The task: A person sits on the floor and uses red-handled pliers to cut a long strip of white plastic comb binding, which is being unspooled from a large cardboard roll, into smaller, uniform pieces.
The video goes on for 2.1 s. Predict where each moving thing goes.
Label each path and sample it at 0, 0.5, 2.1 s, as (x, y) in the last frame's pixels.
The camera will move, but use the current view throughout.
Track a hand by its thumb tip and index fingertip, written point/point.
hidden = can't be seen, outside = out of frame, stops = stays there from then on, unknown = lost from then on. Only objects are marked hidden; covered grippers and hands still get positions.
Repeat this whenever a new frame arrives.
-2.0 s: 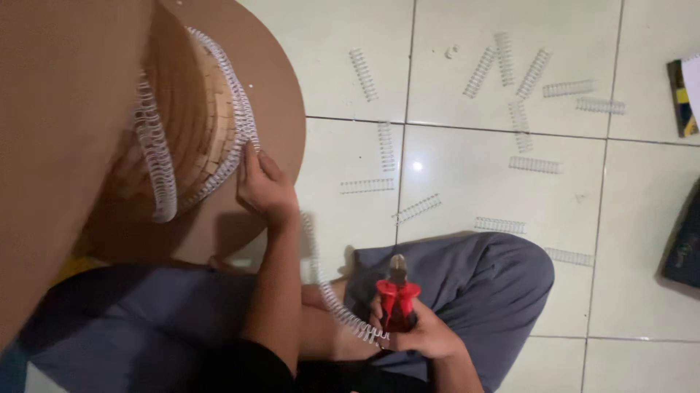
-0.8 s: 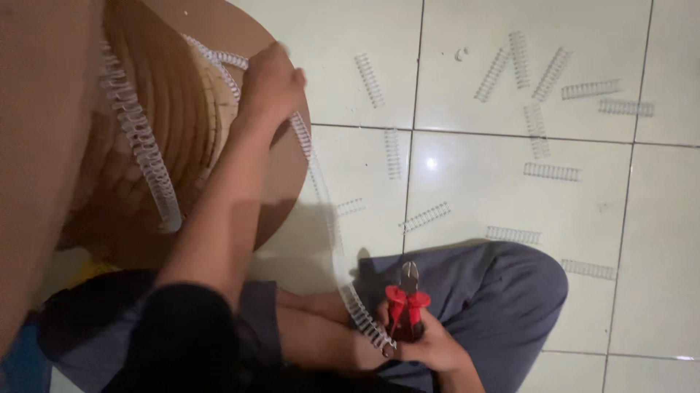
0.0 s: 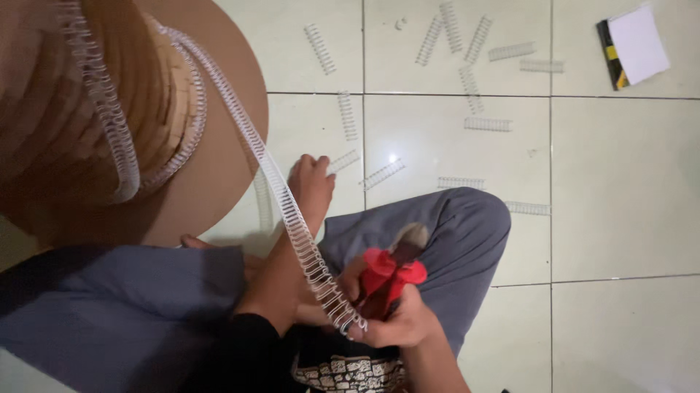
red-handled pliers: (394, 270) (402, 265) (379, 319)
long white binding strip: (279, 191) (279, 177) (324, 213)
short white binding piece: (341, 163) (375, 147) (382, 144)
left hand: (333, 183)/(327, 172) (337, 192)/(333, 175) (142, 379)/(138, 340)
right hand: (354, 338)/(359, 303) (364, 322)/(369, 293) (394, 378)/(372, 361)

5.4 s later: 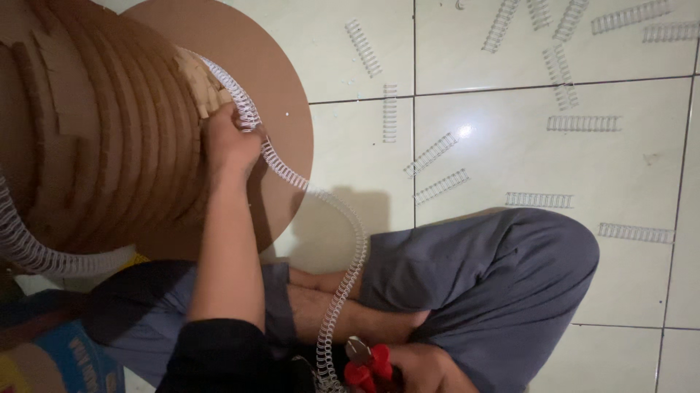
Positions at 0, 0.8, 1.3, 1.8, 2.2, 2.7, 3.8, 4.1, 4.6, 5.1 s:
red-handled pliers: (370, 368) (363, 343) (339, 118) (272, 92) (277, 87) (295, 71) (334, 151) (382, 219) (434, 304) outside
long white binding strip: (339, 207) (347, 202) (359, 196) (348, 241) (347, 243) (349, 240) (342, 252) (325, 231) (211, 268) (191, 296)
left hand: (258, 133)/(257, 124) (244, 138)/(237, 121) (256, 143)/(244, 127) (257, 145)/(246, 125) (245, 146)/(227, 121) (287, 177)/(255, 145) (280, 363)/(310, 343) (294, 352)/(306, 351) (252, 345)/(257, 307) outside/(233, 332)
right hand: outside (386, 367)/(381, 378) (312, 169)/(328, 136) (254, 138)/(263, 129) (275, 129)/(281, 109) (304, 112)/(304, 103) (341, 182)/(349, 170) (358, 251)/(364, 240) (403, 356)/(402, 320) outside

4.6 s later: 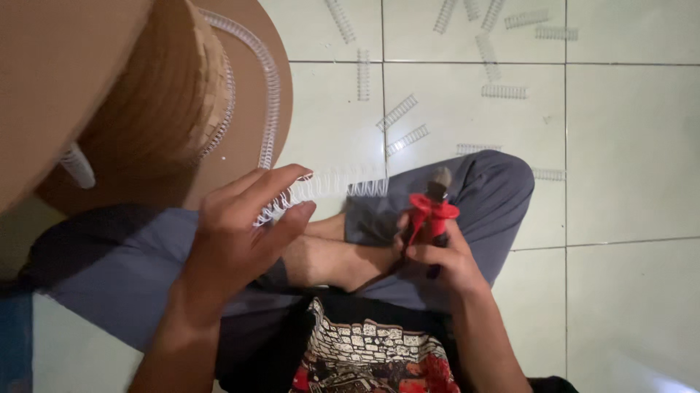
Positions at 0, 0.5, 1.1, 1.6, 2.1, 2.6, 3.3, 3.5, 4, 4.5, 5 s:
red-handled pliers: (433, 210) (427, 261) (402, 273) (395, 278) (384, 286) (375, 290) (374, 298) (366, 301) (361, 291) (359, 277) (362, 276)
long white binding strip: (269, 136) (258, 156) (260, 162) (263, 166) (259, 166) (261, 167) (261, 168) (261, 167) (252, 168) stops
left hand: (308, 212)/(305, 183) (296, 246)/(290, 198) (300, 251)/(303, 222) (308, 256)/(313, 226) (324, 259)/(318, 237) (327, 253)/(326, 230) (333, 247)/(338, 214) (334, 248)/(342, 213) (332, 236)/(335, 225) (327, 221)/(323, 228) (325, 218)/(324, 221)
right hand: (411, 259)/(404, 233) (413, 318)/(394, 286) (403, 329)/(362, 292) (397, 332)/(353, 289) (390, 337)/(345, 299) (385, 340)/(355, 324) (388, 351)/(364, 348) (380, 352)/(345, 325) (367, 335)/(362, 351) (379, 320)/(360, 317) (388, 321)/(360, 313)

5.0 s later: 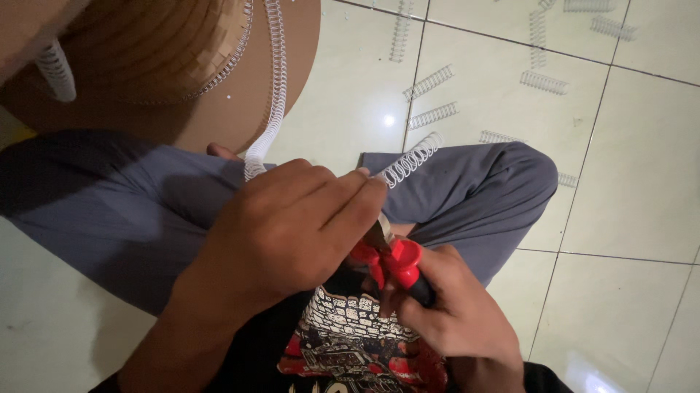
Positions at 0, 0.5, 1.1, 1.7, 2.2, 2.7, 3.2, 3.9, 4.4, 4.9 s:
red-handled pliers: (388, 258) (389, 253) (394, 243) (501, 166) (514, 154) (450, 184) (448, 187) (492, 205) (597, 294) (507, 326)
long white binding strip: (276, 115) (279, 114) (289, 110) (346, 93) (334, 81) (298, 121) (376, 209) (313, 182) (367, 183) (395, 206)
short white binding piece: hidden hidden (419, 153) (540, 114) (503, 94) (487, 33) stops
left hand: (378, 191)/(375, 195) (379, 191)/(378, 190) (395, 181)/(396, 181) (518, 124)/(521, 128) (485, 114)/(544, 59) (429, 201)/(459, 142) outside (0, 210)/outside unknown
right hand: (410, 310)/(383, 298) (406, 303)/(387, 292) (360, 285)/(387, 265) (449, 185)/(462, 183) (475, 167)/(478, 161) (408, 213)/(423, 195) (418, 224)/(420, 205) (465, 250)/(461, 227) (554, 360)/(541, 338) (496, 368)/(470, 370)

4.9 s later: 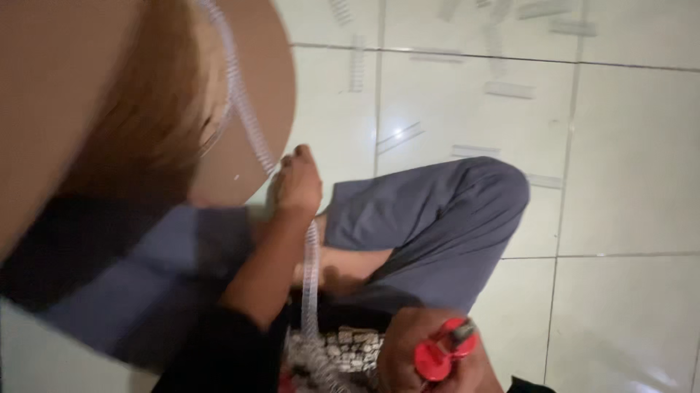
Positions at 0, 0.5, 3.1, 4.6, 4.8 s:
red-handled pliers: (446, 349) (441, 285) (506, 265) (470, 246) (469, 243)
long white binding strip: (312, 246) (302, 133) (316, 225) (315, 195) (313, 196)
left hand: (309, 180)/(302, 162) (443, 107)/(470, 101) (216, 184)/(178, 158) (256, 102)/(247, 101) (258, 77)/(251, 71)
right hand: outside (459, 338)/(425, 332) (500, 322)/(489, 303) (463, 299)/(454, 276) (463, 298)/(451, 277)

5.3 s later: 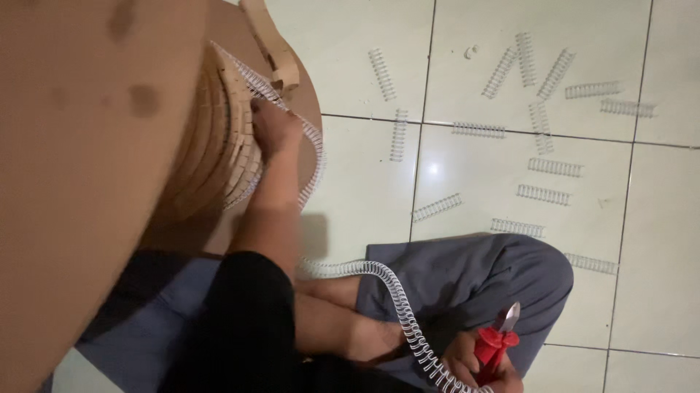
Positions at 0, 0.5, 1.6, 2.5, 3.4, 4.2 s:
red-handled pliers: (495, 341) (498, 341) (491, 341) (482, 342) (478, 337) (478, 335)
long white binding strip: (345, 267) (344, 264) (336, 271) (331, 273) (334, 274) (338, 274)
left hand: (290, 119)/(267, 111) (278, 73)/(267, 84) (271, 166)/(282, 144) (255, 205)/(264, 192) (240, 221)/(231, 182) (230, 190)/(233, 187)
right hand: outside/(472, 376) outside/(474, 374) outside/(471, 377) outside/(462, 370) stops

